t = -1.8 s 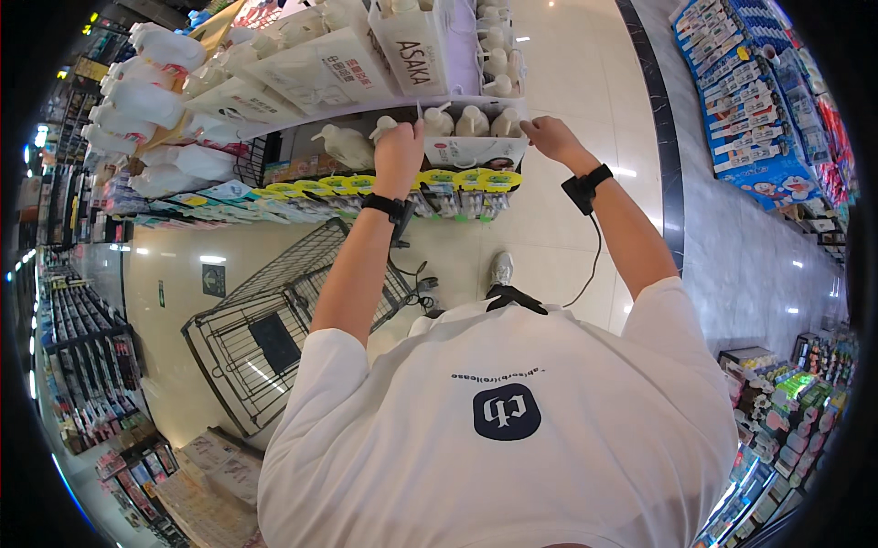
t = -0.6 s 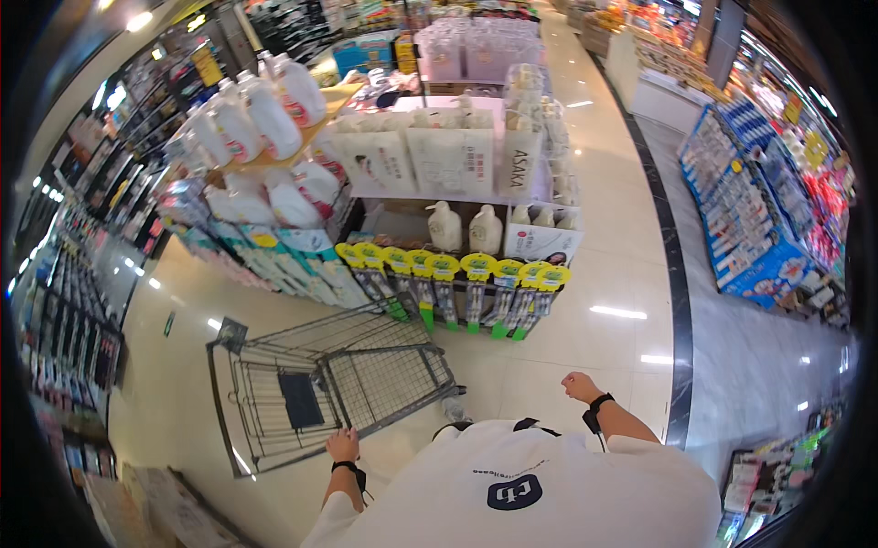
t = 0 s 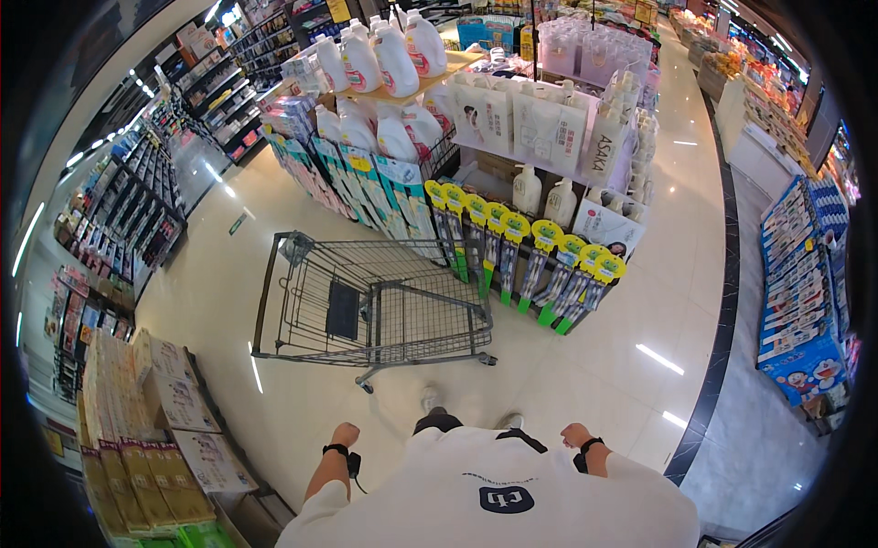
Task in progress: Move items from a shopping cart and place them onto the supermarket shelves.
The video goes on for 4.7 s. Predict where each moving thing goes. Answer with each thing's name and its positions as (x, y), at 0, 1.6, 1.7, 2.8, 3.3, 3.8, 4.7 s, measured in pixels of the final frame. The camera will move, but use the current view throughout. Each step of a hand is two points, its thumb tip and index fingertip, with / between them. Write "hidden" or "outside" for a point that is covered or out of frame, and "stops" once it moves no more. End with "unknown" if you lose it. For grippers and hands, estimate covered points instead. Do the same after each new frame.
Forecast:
wire shopping cart: (377, 304) (355, 314) (361, 317) (349, 360) (331, 390) (370, 431) (488, 538)
left hand: (354, 427)/(353, 431) (280, 361)/(281, 351) (284, 359)/(285, 350) outside outside outside outside
right hand: (562, 438)/(564, 440) (460, 428)/(464, 430) (461, 425)/(464, 426) (324, 452)/(326, 429) (331, 486)/(326, 465) (418, 539)/(415, 536) outside

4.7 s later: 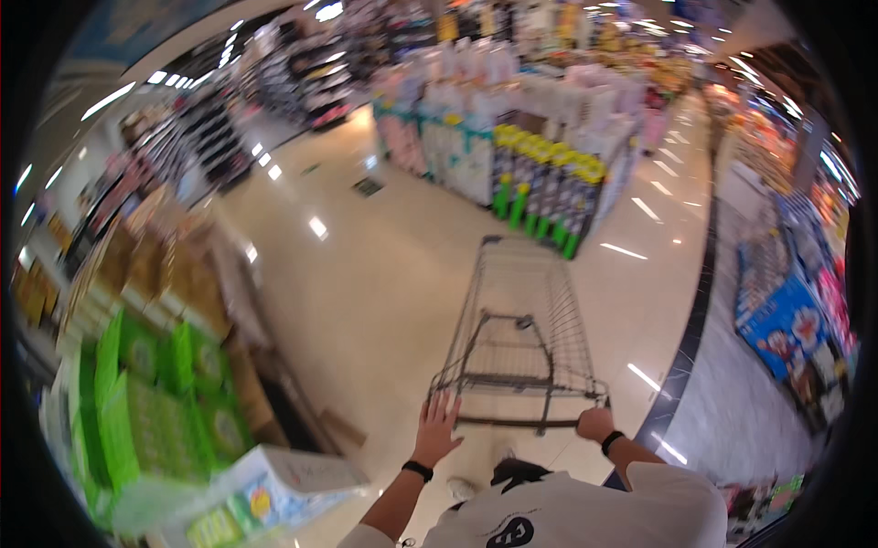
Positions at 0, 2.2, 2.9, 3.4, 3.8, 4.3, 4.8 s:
wire shopping cart: (519, 336) (654, 286) (678, 248) (695, 237) (699, 232) stops
left hand: (457, 434)/(452, 402) (535, 374)/(535, 375) (586, 292)/(586, 295) (620, 273)/(618, 276) (627, 268)/(624, 272) (613, 266)/(611, 271) (628, 229)/(628, 232)
right hand: (583, 423)/(588, 426) (671, 374)/(672, 373) (660, 298)/(663, 304) (678, 283)/(679, 287) (685, 277)/(686, 281) (684, 270)/(685, 275) (682, 268)/(686, 264)

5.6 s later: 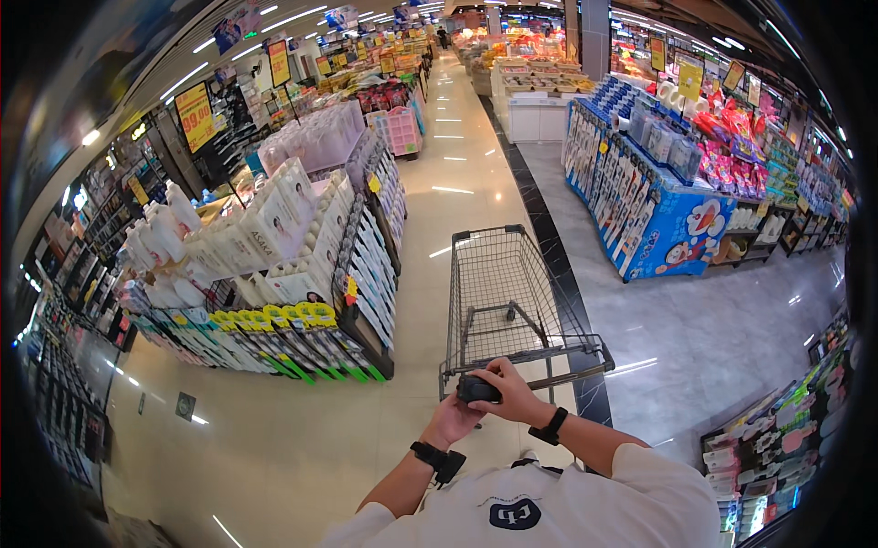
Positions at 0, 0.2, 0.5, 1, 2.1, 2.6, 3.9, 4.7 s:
black oblong device: (480, 389) (473, 391) (500, 354) (527, 312) (553, 303) (549, 300) (509, 374) (499, 400)
small black gadget: hidden hidden (472, 404) (513, 383) (515, 407) (518, 406) (476, 376) (472, 406)
left hand: (461, 383)/(479, 380) (460, 385)/(473, 380) (466, 396)/(473, 395) (506, 376)/(512, 378) (533, 417)/(532, 392) (540, 418)/(530, 389) (461, 366)/(477, 357) (429, 328)/(442, 326)
right hand: (476, 407)/(474, 374) (469, 407)/(468, 375) (493, 361)/(499, 346) (543, 298)/(522, 291) (566, 290)/(548, 286) (565, 286)/(546, 285) (489, 381)/(486, 365) (482, 412)/(473, 398)

